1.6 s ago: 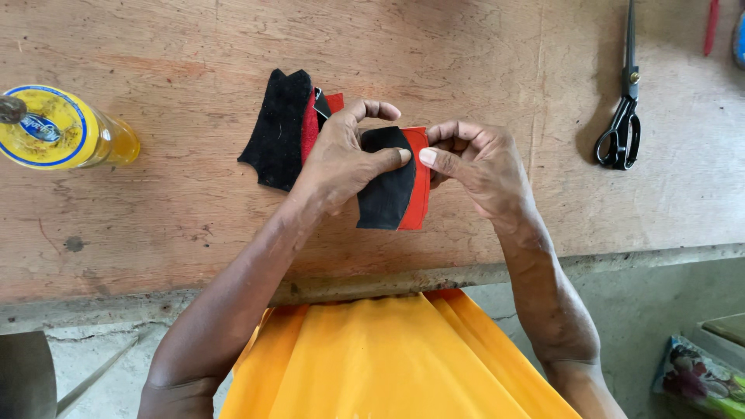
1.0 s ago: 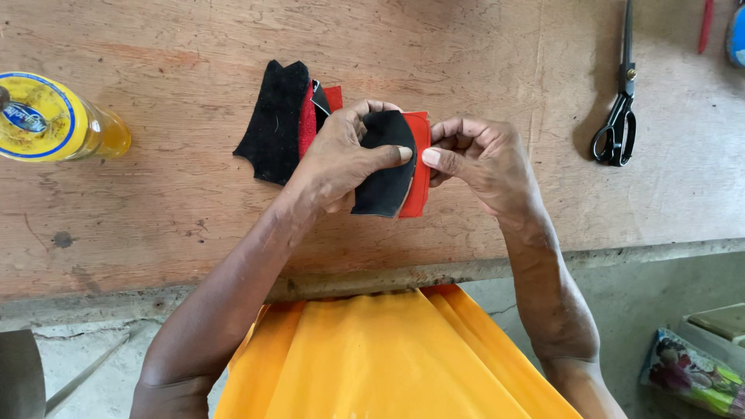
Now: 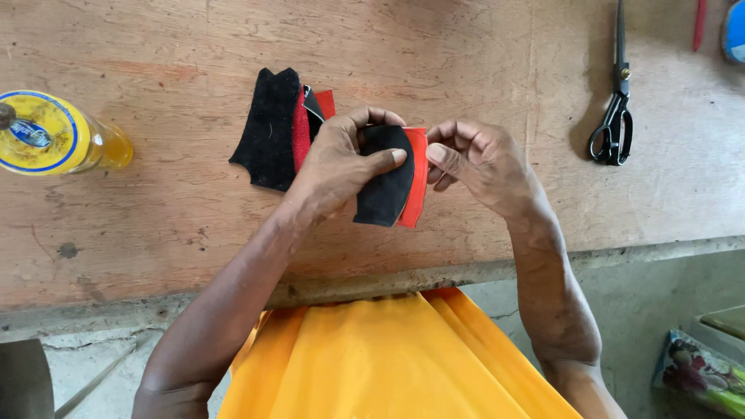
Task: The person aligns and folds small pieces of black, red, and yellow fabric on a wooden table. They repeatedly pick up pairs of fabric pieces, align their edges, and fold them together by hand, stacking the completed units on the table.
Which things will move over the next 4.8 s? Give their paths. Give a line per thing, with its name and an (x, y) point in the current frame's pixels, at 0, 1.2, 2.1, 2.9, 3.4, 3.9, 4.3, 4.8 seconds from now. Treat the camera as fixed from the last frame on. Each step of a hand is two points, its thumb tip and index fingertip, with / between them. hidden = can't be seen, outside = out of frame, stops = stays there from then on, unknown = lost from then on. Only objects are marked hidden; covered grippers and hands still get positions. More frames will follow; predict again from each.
black and red curved fabric panel: (391, 175) (437, 170) (432, 144) (434, 143) (435, 147) (435, 148) (430, 162) (433, 159)
left hand: (403, 157)/(399, 127) (416, 168)/(416, 139) (403, 150)/(400, 133) (408, 155)/(401, 124) (407, 155)/(401, 125) (407, 158)/(400, 119) (409, 157)/(402, 119) (405, 151)/(396, 116)
right hand: (431, 150)/(425, 144) (434, 169)/(452, 124) (427, 158)/(431, 127) (427, 155)/(428, 125) (425, 157)/(429, 122) (420, 163)/(428, 129) (422, 161)/(425, 138) (423, 148)/(428, 124)

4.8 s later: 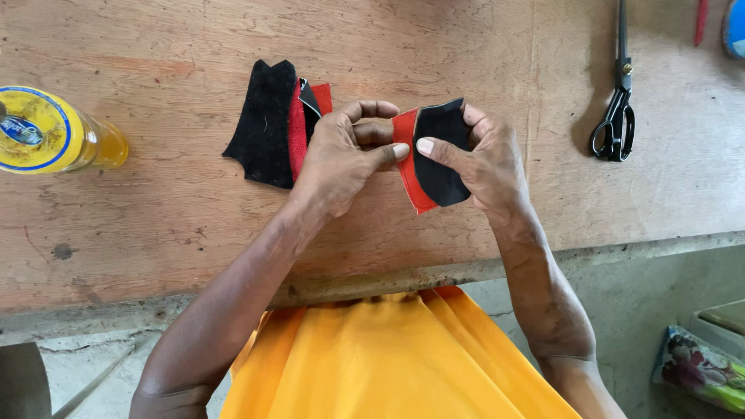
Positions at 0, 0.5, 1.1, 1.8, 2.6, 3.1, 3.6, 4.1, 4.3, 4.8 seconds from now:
black and red curved fabric panel: (433, 156) (431, 158) (424, 180) (422, 177) (421, 186) (419, 186) (416, 180) (416, 180) (416, 180) (423, 187)
left hand: (404, 148)/(396, 113) (404, 150)/(395, 108) (408, 155)/(398, 113) (408, 153)/(397, 113) (403, 142)/(385, 107) (398, 138)/(380, 109) (398, 142)/(404, 126) stops
right hand: (423, 145)/(427, 121) (420, 145)/(427, 122) (443, 119)/(427, 123) (425, 137)/(424, 122) (421, 144)/(418, 138) (422, 141)/(415, 139) (419, 137)/(416, 138) (418, 137)/(415, 139) (416, 138)/(416, 139) (425, 144)/(419, 142)

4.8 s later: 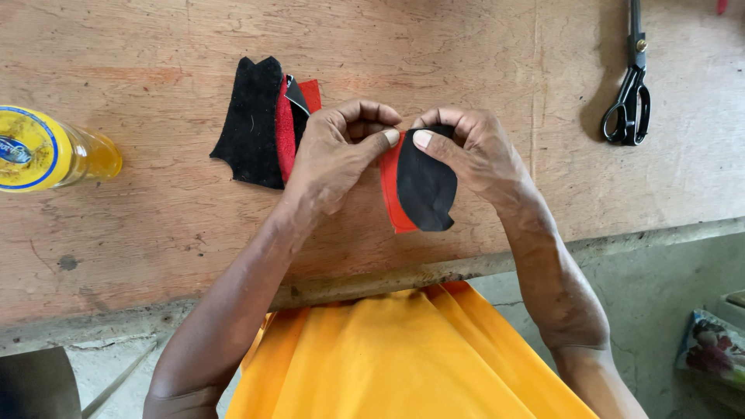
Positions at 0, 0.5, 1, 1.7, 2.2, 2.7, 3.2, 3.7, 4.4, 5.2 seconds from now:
black and red curved fabric panel: (419, 183) (420, 182) (424, 181) (424, 183) (429, 174) (427, 184) (428, 185) (430, 163) (433, 160) (431, 168)
left hand: (395, 135)/(396, 120) (400, 137)/(396, 121) (404, 139)/(417, 110) (399, 143)/(402, 129) (401, 139)/(403, 113) (406, 142)/(403, 134) (405, 149)/(413, 138) (403, 133)/(402, 111) (404, 143)/(409, 128) (405, 145)/(406, 136)
right hand: (419, 139)/(413, 137) (415, 141)/(413, 140) (419, 143)/(426, 148) (419, 148)/(415, 145) (427, 147)/(427, 140) (418, 152)/(420, 150) (422, 146)/(413, 148) (428, 150)/(422, 132) (425, 137)/(419, 133) (431, 143)/(429, 156)

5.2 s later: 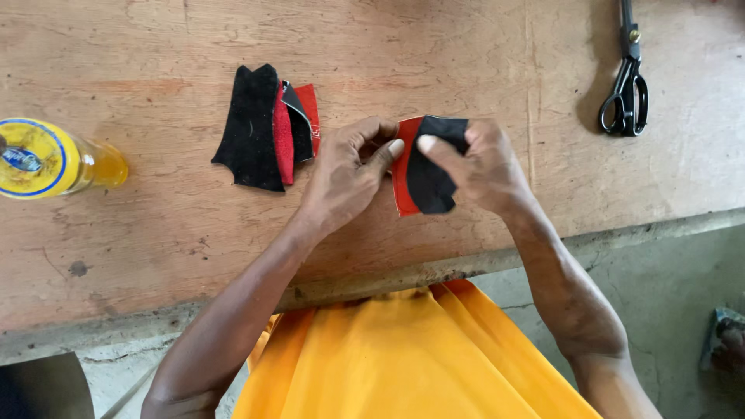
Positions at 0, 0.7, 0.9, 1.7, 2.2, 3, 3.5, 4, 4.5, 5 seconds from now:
black and red curved fabric panel: (426, 165) (430, 141) (431, 137) (410, 134) (405, 128) (403, 124) (406, 126) (404, 130) (403, 129) (404, 137)
left hand: (399, 143)/(400, 134) (396, 138)/(392, 108) (404, 160)/(406, 136) (363, 113)/(376, 87) (379, 139)/(378, 114) (365, 131)/(371, 125) (357, 125)/(378, 105) (360, 126)/(381, 106) (376, 187)/(386, 148) (382, 213)/(394, 174)
right hand: (425, 140)/(424, 153) (418, 168)/(421, 157) (422, 154)/(428, 158) (448, 135)/(443, 104) (435, 184)/(387, 157) (441, 173)/(392, 144) (435, 186)/(383, 148) (448, 178)/(387, 147) (438, 138)/(445, 114) (389, 106)/(402, 73)

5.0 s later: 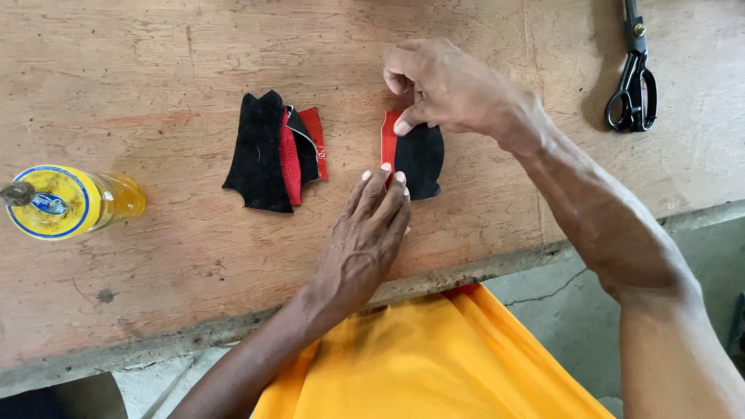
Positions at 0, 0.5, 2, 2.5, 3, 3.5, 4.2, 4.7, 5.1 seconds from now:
black and red curved fabric panel: (412, 154) (411, 154) (427, 153) (409, 188) (418, 114) outside outside outside (417, 17)
left hand: (395, 228)/(404, 189) (402, 231)/(405, 189) (398, 192)/(388, 134) (412, 164)/(406, 130) (388, 140)/(379, 103) (394, 112)/(385, 85) (390, 122)/(417, 94) (389, 132)/(410, 104) (390, 134)/(407, 110)
right hand: (397, 124)/(407, 91) (388, 123)/(408, 91) (443, 118)/(434, 108) (429, 186)/(423, 121) (434, 123)/(435, 88) outside outside (420, 16)/outside (412, 54)/outside

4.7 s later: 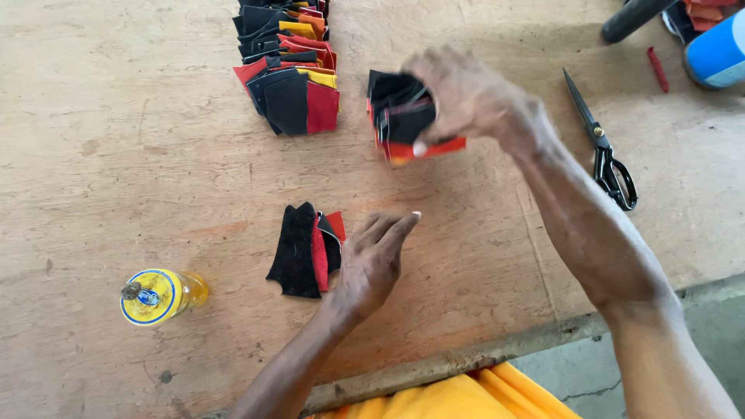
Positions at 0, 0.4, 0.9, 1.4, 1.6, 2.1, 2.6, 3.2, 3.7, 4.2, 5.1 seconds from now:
black and red curved fabric panel: (421, 130) (420, 152) (439, 170) stops
stack of black and red fabric panels: (410, 114) (409, 126) (430, 136) stops
black suede piece with crimson strip: (298, 250) (298, 250) (298, 250) (317, 266) (333, 271) (372, 273) (417, 279) (449, 295) (393, 303) (387, 318) (387, 318)
small black fabric piece: (331, 242) (331, 242) (331, 242) (331, 242) (331, 242) (398, 266) (437, 263) (447, 255) (484, 243) (444, 245) (404, 242)
small red fabric piece: (336, 225) (336, 225) (336, 225) (336, 225) (336, 225) (402, 244) (441, 266) (453, 267) (497, 250) (453, 253) (471, 267)
left hand: (402, 234)/(414, 214) (404, 236)/(413, 218) (394, 245)/(423, 203) (319, 239)/(334, 206) (340, 265)/(336, 215) (384, 260)/(361, 219) (418, 253)/(414, 236) (426, 250)/(425, 244) (392, 244)/(385, 235) (414, 236)/(435, 227) (389, 226)/(392, 212)
right hand: (421, 152)/(415, 71) (419, 175)/(402, 67) (413, 170)/(428, 106) (382, 243)/(375, 230) (365, 254)/(365, 213) (381, 251)/(390, 217) (428, 231)/(426, 226) (436, 216)/(434, 215) (477, 213)/(481, 207) (427, 321)/(401, 278) (474, 243)/(476, 243)

